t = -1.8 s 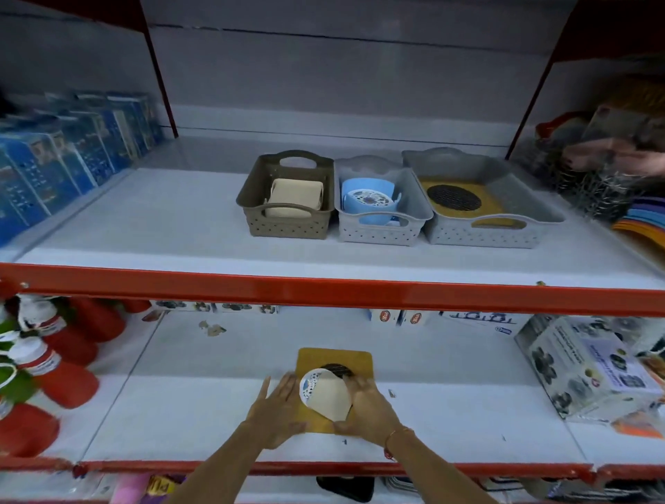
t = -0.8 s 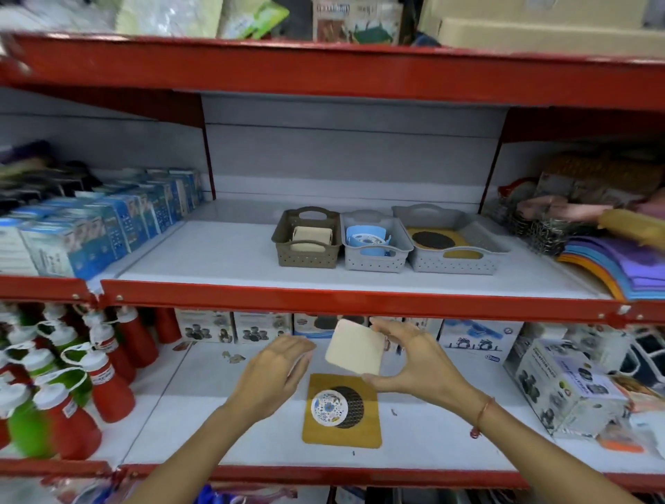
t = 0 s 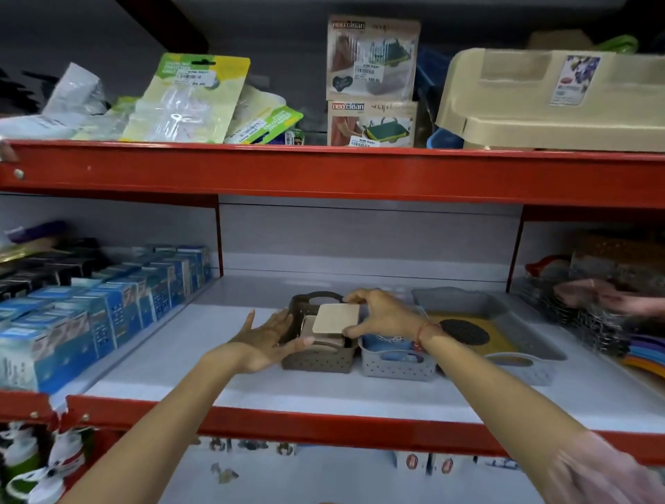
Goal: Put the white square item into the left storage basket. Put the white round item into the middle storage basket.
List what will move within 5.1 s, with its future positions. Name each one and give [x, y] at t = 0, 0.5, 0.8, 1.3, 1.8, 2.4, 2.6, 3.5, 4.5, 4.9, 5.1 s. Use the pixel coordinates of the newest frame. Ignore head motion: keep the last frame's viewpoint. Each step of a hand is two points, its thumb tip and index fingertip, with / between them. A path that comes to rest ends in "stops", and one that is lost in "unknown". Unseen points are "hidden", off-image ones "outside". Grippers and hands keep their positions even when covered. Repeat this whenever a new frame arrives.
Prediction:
cream square coaster: [336, 319] [319, 329] stops
white round patterned coaster: outside outside outside outside outside outside outside [406, 328] [388, 333] stops
left hand: [312, 340]/[297, 309] [311, 340]/[295, 312] [316, 335]/[311, 310] outside outside outside outside [374, 354]/[355, 320] [376, 352]/[376, 338] outside/[379, 501] outside
right hand: [346, 336]/[345, 302] [334, 329]/[326, 322] [351, 323]/[342, 315] outside outside outside outside [394, 343]/[412, 308] [414, 327]/[402, 334] [431, 495]/outside outside

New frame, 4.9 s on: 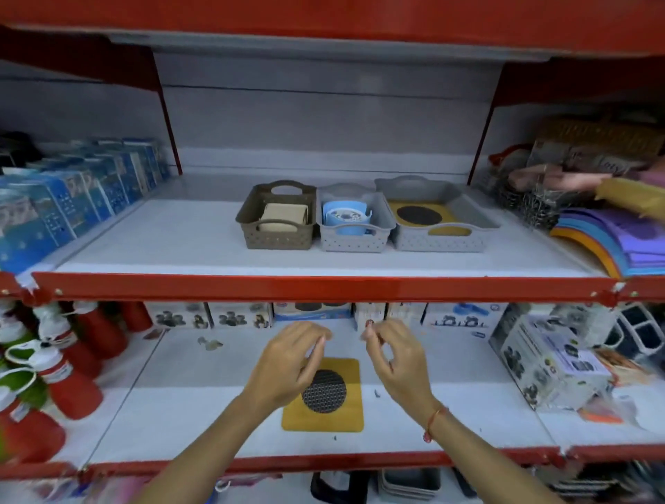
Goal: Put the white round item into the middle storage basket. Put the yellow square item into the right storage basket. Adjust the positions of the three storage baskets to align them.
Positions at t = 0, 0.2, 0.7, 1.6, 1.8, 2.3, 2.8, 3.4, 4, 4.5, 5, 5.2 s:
yellow square mat with black circle: [323, 393] [323, 393] [325, 388] [334, 383] [337, 386] [387, 279] [459, 179] [438, 206] [430, 205] [420, 211] stops
left hand: [324, 338]/[331, 337] [315, 371]/[320, 373] [319, 432]/[287, 370] [326, 437]/[290, 360] [326, 448]/[291, 352] [375, 344]/[332, 244] [442, 193]/[427, 190] [422, 221]/[407, 221] [412, 199]/[405, 206] [358, 162]/[360, 186] [357, 150]/[333, 189] [353, 149]/[332, 181]
right hand: [372, 329]/[366, 342] [362, 386]/[363, 367] [341, 424]/[363, 370] [351, 440]/[364, 364] [355, 455]/[363, 375] [423, 341]/[416, 281] [493, 197]/[477, 185] [460, 226]/[453, 220] [441, 217]/[436, 213] [368, 185]/[358, 193] [367, 183]/[364, 189] [362, 172]/[359, 180]

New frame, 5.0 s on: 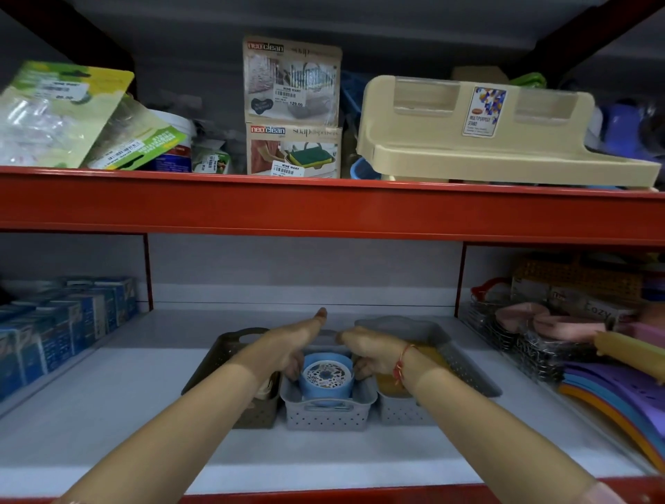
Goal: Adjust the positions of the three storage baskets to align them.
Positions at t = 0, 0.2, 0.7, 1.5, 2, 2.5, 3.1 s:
brown plastic basket: [237, 378] [237, 378] [237, 378] [231, 385] [226, 420] [220, 431] [216, 435]
small grey plastic basket: [327, 388] [327, 388] [327, 388] [322, 388] [321, 419] [325, 435] [336, 443]
large grey plastic basket: [424, 372] [424, 372] [424, 372] [424, 372] [424, 372] [424, 372] [430, 386]
left hand: [328, 306]/[305, 341] [324, 306]/[303, 334] [243, 307]/[240, 348] [263, 359]/[261, 385] [253, 437]/[274, 435] [253, 461]/[270, 455] [284, 452]/[247, 473]
right hand: [341, 340]/[339, 343] [335, 328]/[333, 335] [250, 335]/[250, 346] [285, 355]/[281, 370] [301, 446]/[293, 441] [302, 449]/[310, 461] [407, 425]/[409, 432]

